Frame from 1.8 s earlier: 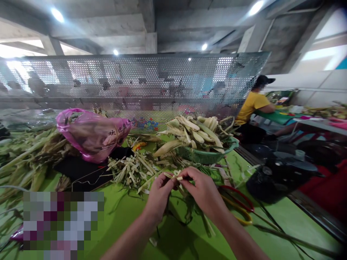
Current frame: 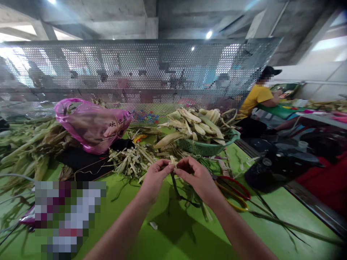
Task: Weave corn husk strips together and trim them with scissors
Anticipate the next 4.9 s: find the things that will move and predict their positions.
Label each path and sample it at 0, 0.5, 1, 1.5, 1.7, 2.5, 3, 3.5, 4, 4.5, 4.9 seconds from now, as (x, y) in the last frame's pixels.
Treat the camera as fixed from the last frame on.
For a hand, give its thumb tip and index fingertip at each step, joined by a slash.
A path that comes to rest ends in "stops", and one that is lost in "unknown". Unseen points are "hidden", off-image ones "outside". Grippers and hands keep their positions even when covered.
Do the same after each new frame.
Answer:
woven corn husk strip bundle: (173, 165) (171, 168) (170, 164) (175, 165) (175, 165) (175, 165) (178, 169) (179, 168) (178, 170) (177, 170) (168, 167)
left hand: (175, 165)/(175, 166) (170, 164)/(168, 165) (171, 161)/(171, 164) (177, 165)/(176, 167) (178, 166)/(177, 168) (177, 166)/(176, 168) (180, 169)/(180, 173) (180, 171)/(180, 174) (179, 169)/(177, 172) (179, 169)/(180, 174) (170, 163)/(169, 168)
right hand: (176, 169)/(178, 166) (173, 173)/(174, 177) (178, 168)/(177, 168) (179, 166)/(180, 167) (179, 166)/(180, 167) (179, 167)/(179, 164) (181, 165)/(182, 168) (184, 164)/(185, 169) (183, 166)/(181, 167) (181, 166)/(184, 171) (190, 168)/(187, 165)

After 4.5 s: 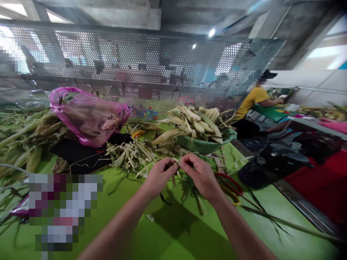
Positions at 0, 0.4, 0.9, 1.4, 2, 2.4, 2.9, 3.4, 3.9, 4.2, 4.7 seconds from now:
woven corn husk strip bundle: (177, 166) (167, 163) (161, 156) (160, 154) (154, 150) (159, 154) (170, 164) (170, 165) (174, 171) (178, 173) (171, 168)
thin green tying strip: hidden hidden hidden hidden hidden (175, 173) (175, 161) (178, 167) (177, 172) (181, 167) (174, 168)
left hand: (179, 165)/(179, 169) (170, 159)/(169, 164) (162, 154)/(163, 158) (161, 153)/(161, 157) (155, 149)/(155, 153) (161, 153)/(160, 157) (172, 161)/(170, 166) (173, 163)/(171, 168) (177, 168)/(174, 172) (181, 172)/(179, 174) (172, 162)/(170, 165)
right hand: (181, 162)/(183, 167) (189, 164)/(186, 161) (189, 202)/(182, 201) (185, 182)/(186, 183) (173, 181)/(172, 181) (176, 171)/(177, 171) (177, 161)/(178, 158) (182, 168)/(181, 170) (181, 168)/(180, 171) (182, 164)/(183, 166) (178, 169)/(174, 170)

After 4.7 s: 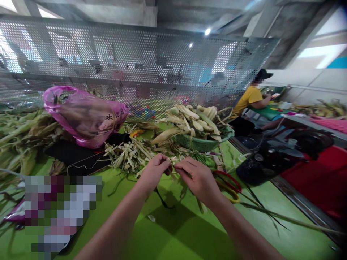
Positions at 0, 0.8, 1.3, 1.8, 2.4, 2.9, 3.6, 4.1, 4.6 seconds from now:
left hand: (172, 161)/(171, 164) (175, 162)/(172, 165) (171, 170)/(173, 172) (174, 163)/(171, 165) (171, 171)/(172, 173) (176, 164)/(171, 166) (174, 174)/(179, 164) (170, 162)/(171, 158) (170, 161)/(171, 164)
right hand: (178, 168)/(174, 169) (179, 166)/(178, 169) (178, 171)/(177, 175) (178, 166)/(176, 169) (178, 170)/(176, 173) (177, 167)/(176, 168) (178, 161)/(179, 164) (178, 163)/(179, 165) (176, 165)/(178, 167)

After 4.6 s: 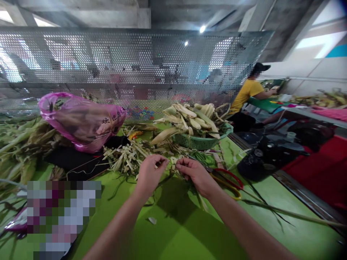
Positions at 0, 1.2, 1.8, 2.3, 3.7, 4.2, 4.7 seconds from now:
woven corn husk strip bundle: (172, 164) (172, 171) stops
thin green tying strip: (172, 162) (173, 169) stops
left hand: (168, 161)/(169, 164) (176, 172)/(174, 172) (175, 167)/(171, 169) (177, 170)/(172, 169) (170, 171)/(175, 169) stops
right hand: (175, 165)/(177, 167) (176, 169)/(176, 170) (181, 169)/(179, 168) stops

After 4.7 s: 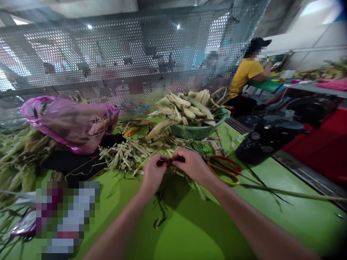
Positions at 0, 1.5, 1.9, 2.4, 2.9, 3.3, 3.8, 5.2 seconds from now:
left hand: (165, 164)/(169, 161) (168, 165)/(172, 162) (168, 164)/(172, 162) (168, 164)/(169, 163) (167, 162)/(167, 162) (168, 162)/(167, 161) (167, 160)/(166, 159) (167, 157)/(164, 158)
right hand: (174, 162)/(172, 161) (176, 161)/(172, 162) (178, 162)/(176, 162) (182, 164)/(180, 164) (181, 160)/(179, 159) (175, 161)/(174, 158) (176, 160)/(176, 162) (170, 159)/(171, 159)

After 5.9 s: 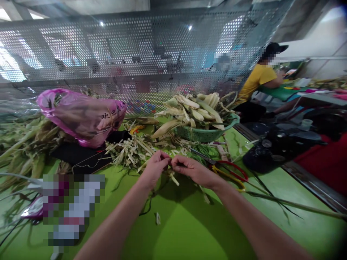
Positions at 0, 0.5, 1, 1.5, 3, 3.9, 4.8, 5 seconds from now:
woven corn husk strip bundle: (171, 171) (173, 168) (174, 169) (174, 167) (174, 167) (175, 164) (174, 167) (173, 167)
right hand: (173, 167)/(177, 170) (177, 158)/(177, 159) (176, 159)/(176, 159) (177, 159)/(176, 156) (178, 161)/(178, 163) stops

